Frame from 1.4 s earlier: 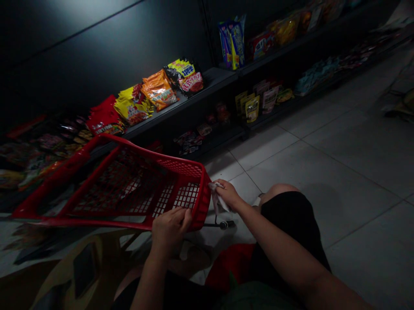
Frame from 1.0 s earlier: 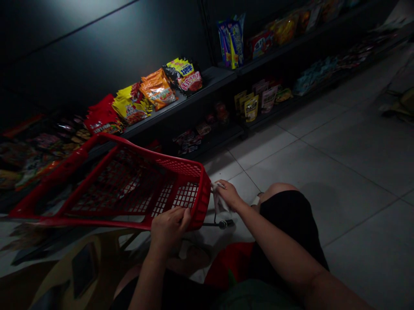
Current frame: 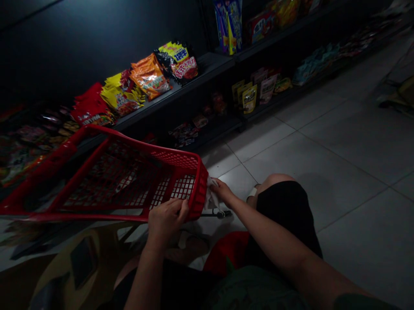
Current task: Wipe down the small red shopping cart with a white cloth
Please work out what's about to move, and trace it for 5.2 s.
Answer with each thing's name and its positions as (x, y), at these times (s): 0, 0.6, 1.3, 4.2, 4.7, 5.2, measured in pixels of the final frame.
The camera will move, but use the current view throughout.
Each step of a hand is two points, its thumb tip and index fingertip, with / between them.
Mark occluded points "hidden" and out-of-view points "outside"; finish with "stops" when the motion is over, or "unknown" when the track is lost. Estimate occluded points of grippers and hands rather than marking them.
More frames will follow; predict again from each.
small red shopping cart: (126, 176) (122, 177) (122, 176) (152, 194) (140, 209) (131, 215)
white cloth: (212, 193) (212, 192) (211, 201) (216, 174) (198, 171) (200, 196)
right hand: (211, 187)/(208, 180) (211, 185)/(208, 180) (209, 192)/(207, 187) (202, 194)/(202, 199) (189, 197)/(186, 202) (195, 224)/(188, 230)

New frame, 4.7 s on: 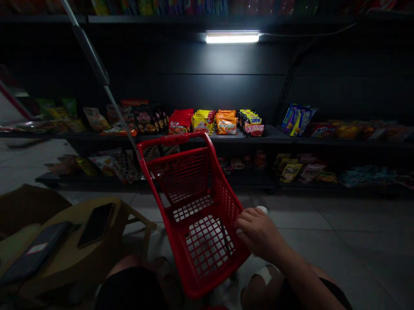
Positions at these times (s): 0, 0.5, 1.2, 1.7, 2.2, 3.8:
small red shopping cart: (194, 211) (193, 212) (211, 209) (235, 213) (249, 219) (225, 214)
white cloth: (261, 211) (256, 235) (242, 244) (182, 246) (204, 228) (237, 176)
left hand: (256, 307)/(276, 287) (166, 219)/(151, 200) (182, 196)/(176, 185) (164, 208)/(178, 200) (188, 210)/(203, 205) (201, 190)/(196, 172)
right hand: (242, 228)/(238, 231) (240, 258)/(233, 260) (237, 231)/(228, 229) (187, 263)/(175, 237) (207, 231)/(196, 219) (244, 173)/(245, 169)

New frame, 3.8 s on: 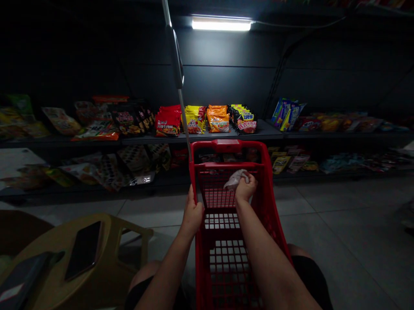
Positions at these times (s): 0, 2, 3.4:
small red shopping cart: (230, 226) (239, 227) (234, 230)
white cloth: (236, 180) hidden (206, 282)
left hand: (202, 203)/(195, 183) (201, 194)/(194, 181) (198, 197)/(191, 184)

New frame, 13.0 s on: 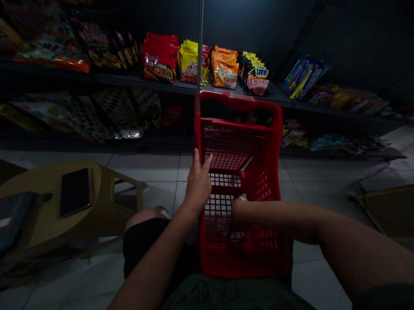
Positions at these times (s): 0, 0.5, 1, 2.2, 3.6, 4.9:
small red shopping cart: (238, 185) (234, 182) (231, 179) (230, 182) (232, 189) (223, 184)
white cloth: hidden (244, 177) (248, 171) (271, 130) hidden (297, 151)
left hand: (205, 173)/(214, 154) (201, 172)/(208, 151) (199, 166)/(203, 147) (197, 169)/(193, 144) (198, 172)/(195, 147) (192, 168)/(184, 145)

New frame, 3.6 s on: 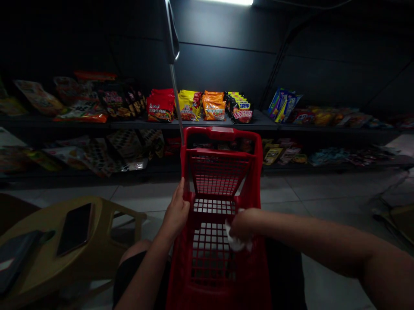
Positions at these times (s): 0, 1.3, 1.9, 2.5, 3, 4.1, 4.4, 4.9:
small red shopping cart: (219, 215) (211, 211) (211, 207) (214, 207) (207, 200) (205, 190) (204, 193) (205, 193)
white cloth: hidden (267, 175) (245, 181) (255, 161) (246, 227) (219, 248) (239, 242) (217, 257)
left hand: (186, 201)/(183, 178) (181, 197)/(174, 176) (179, 197)/(171, 176) (181, 197)/(176, 175) (179, 188)/(169, 169) (176, 180)/(170, 168) (175, 182)/(170, 169) (174, 183)/(170, 170)

